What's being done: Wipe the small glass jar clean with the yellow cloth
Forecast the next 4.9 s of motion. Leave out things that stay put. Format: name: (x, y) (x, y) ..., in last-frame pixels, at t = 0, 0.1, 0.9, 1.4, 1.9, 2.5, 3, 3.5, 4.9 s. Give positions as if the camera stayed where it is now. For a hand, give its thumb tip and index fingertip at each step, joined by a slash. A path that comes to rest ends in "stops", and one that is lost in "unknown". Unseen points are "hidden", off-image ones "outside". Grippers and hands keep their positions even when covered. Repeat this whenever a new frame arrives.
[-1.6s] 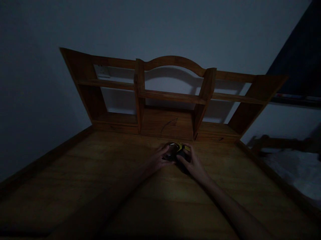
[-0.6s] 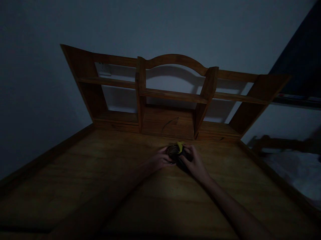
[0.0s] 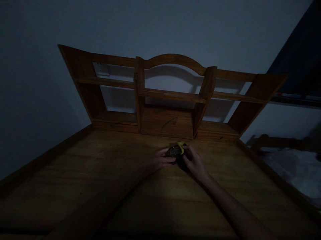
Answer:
left hand: (175, 160)/(177, 150) (176, 161)/(178, 149) (172, 162)/(176, 150) (174, 156)/(175, 149) (169, 146)/(173, 149) (173, 154)/(174, 149) unknown

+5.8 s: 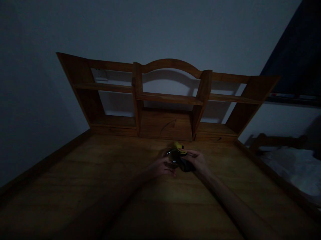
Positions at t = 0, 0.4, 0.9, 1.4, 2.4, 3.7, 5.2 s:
small glass jar: (172, 158) (173, 160) (175, 163) (174, 165) (175, 165) (174, 164) (175, 162)

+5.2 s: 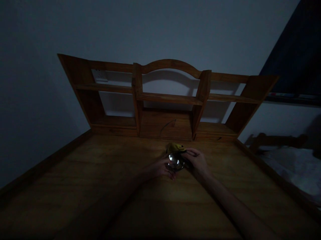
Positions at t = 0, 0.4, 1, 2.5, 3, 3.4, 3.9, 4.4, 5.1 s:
left hand: (173, 162)/(178, 166) (170, 161)/(175, 157) unknown

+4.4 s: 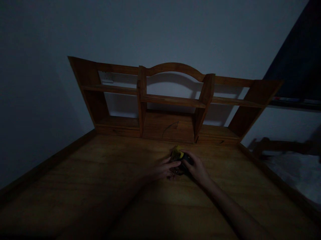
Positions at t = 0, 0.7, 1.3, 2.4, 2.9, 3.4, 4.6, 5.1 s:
small glass jar: (177, 165) (177, 166) (176, 167) (176, 167) (176, 167) (176, 167) hidden (173, 160)

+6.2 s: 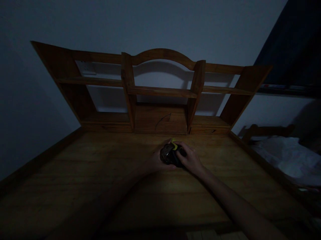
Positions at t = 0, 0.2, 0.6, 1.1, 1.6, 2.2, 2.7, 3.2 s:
left hand: (175, 168)/(172, 142) (175, 169)/(173, 142) (173, 169)/(175, 148) (174, 169)/(175, 148) (174, 169)/(174, 145) (174, 167)/(171, 142) (170, 151)/(169, 146) (170, 155)/(169, 148)
right hand: (178, 151)/(174, 143) (178, 151)/(174, 143) (178, 152)/(174, 143) (178, 152)/(174, 144) (178, 152)/(174, 144) (177, 150)/(172, 142) (177, 150)/(177, 136) (176, 151)/(173, 141)

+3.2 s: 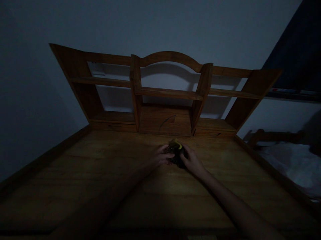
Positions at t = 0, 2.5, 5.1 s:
left hand: (175, 156)/(173, 149) (168, 152)/(169, 146) (178, 169)/(177, 146)

